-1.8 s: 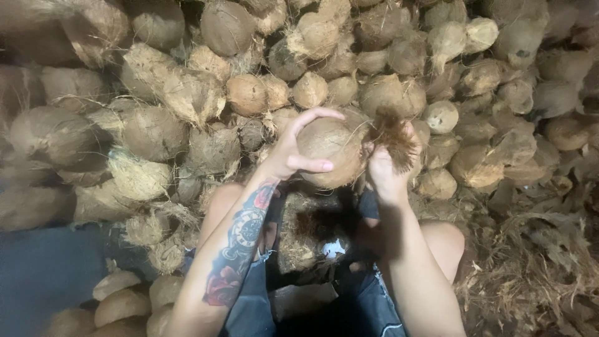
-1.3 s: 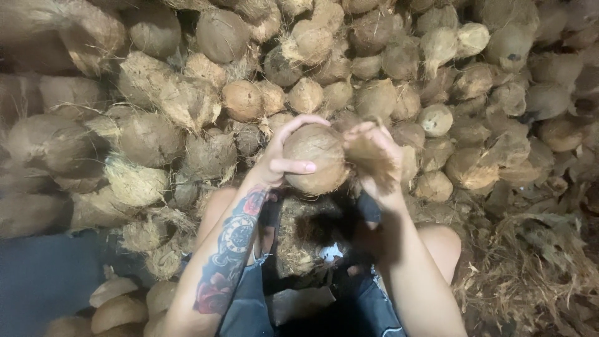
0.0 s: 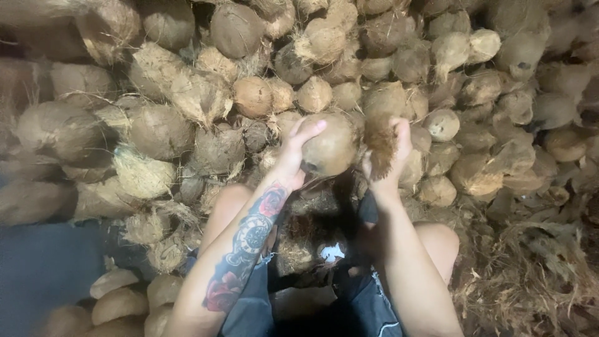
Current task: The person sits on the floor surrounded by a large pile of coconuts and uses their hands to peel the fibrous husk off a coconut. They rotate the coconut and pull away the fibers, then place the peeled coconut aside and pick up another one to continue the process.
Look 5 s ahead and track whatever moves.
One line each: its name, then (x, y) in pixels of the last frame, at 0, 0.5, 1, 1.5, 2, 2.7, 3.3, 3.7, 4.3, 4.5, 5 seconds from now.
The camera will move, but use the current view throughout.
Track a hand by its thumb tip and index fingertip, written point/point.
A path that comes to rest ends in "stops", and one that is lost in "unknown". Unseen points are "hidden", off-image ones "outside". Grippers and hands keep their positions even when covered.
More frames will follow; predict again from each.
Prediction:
round brown husked coconut: (328, 145) (322, 146) (334, 143) (334, 149) (309, 125) (318, 134) (324, 143) (321, 137) (325, 147) stops
clump of brown husk fibers: (380, 144) (373, 151) (407, 127) (434, 130) (359, 162) (384, 148) (390, 148) (338, 174) (351, 172) (368, 156) (357, 172)
left hand: (325, 123)/(318, 115) (323, 125)/(321, 119) (325, 119)/(333, 120) (321, 120)/(335, 119) (282, 101)/(305, 103) (303, 115)/(309, 118) (323, 121)/(314, 120) (308, 122)/(309, 127) (326, 126)/(315, 128) (330, 126)/(319, 129) (330, 131)/(323, 127)
right hand: (364, 134)/(370, 128) (352, 148)/(353, 143) (391, 113)/(381, 110) (416, 120)/(414, 122) (343, 179)/(341, 132) (371, 144)/(378, 126) (381, 143)/(382, 126) (341, 160)/(340, 152) (341, 162)/(346, 149) (384, 137)/(383, 136) (344, 175)/(347, 134)

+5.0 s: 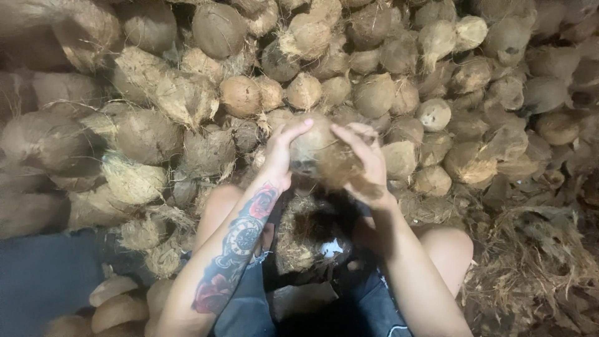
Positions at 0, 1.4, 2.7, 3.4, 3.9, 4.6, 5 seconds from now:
round brown husked coconut: (314, 146) (339, 160) (339, 165) (318, 145) (327, 151) (329, 157) (324, 156)
clump of brown husk fibers: (344, 167) (397, 149) (417, 140) (340, 180) (384, 160) (405, 138) (371, 161)
left hand: (315, 127)/(309, 124) (342, 143)/(329, 129) (350, 166)/(339, 132) (302, 111)/(307, 125) (319, 127)/(320, 123) (320, 132)/(323, 129) (321, 135)/(320, 126)
right hand: (332, 171)/(332, 129) (388, 136)/(376, 133) (408, 139)/(417, 138) (328, 169)/(328, 152) (368, 148)/(363, 132) (388, 133)/(391, 129) (355, 154)/(364, 156)

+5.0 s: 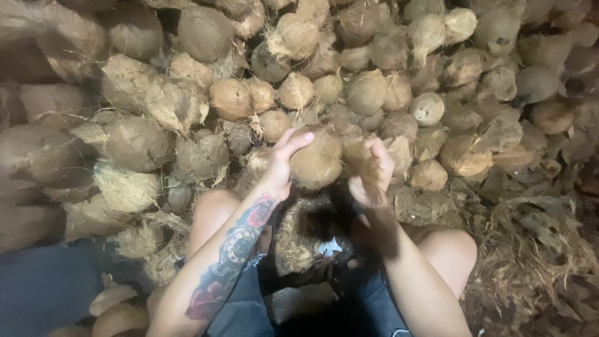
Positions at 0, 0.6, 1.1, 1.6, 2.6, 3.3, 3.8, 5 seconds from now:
round brown husked coconut: (315, 158) (316, 159) (320, 158) (316, 151) (299, 137) (297, 151) stops
clump of brown husk fibers: (361, 161) (361, 156) (394, 147) (367, 144) (376, 142) (340, 143) (320, 177) (339, 158)
left hand: (311, 137)/(310, 128) (317, 142)/(314, 127) (314, 139)/(315, 123) (303, 129)/(307, 122) (282, 109)/(291, 122) (282, 122)/(295, 136) stops
right hand: (346, 155)/(354, 156) (339, 155)/(347, 146) (366, 160)/(365, 138) (347, 145)/(354, 145) (335, 152)/(334, 132) (363, 124)/(347, 132) (312, 164)/(314, 150) (331, 167)/(333, 135)

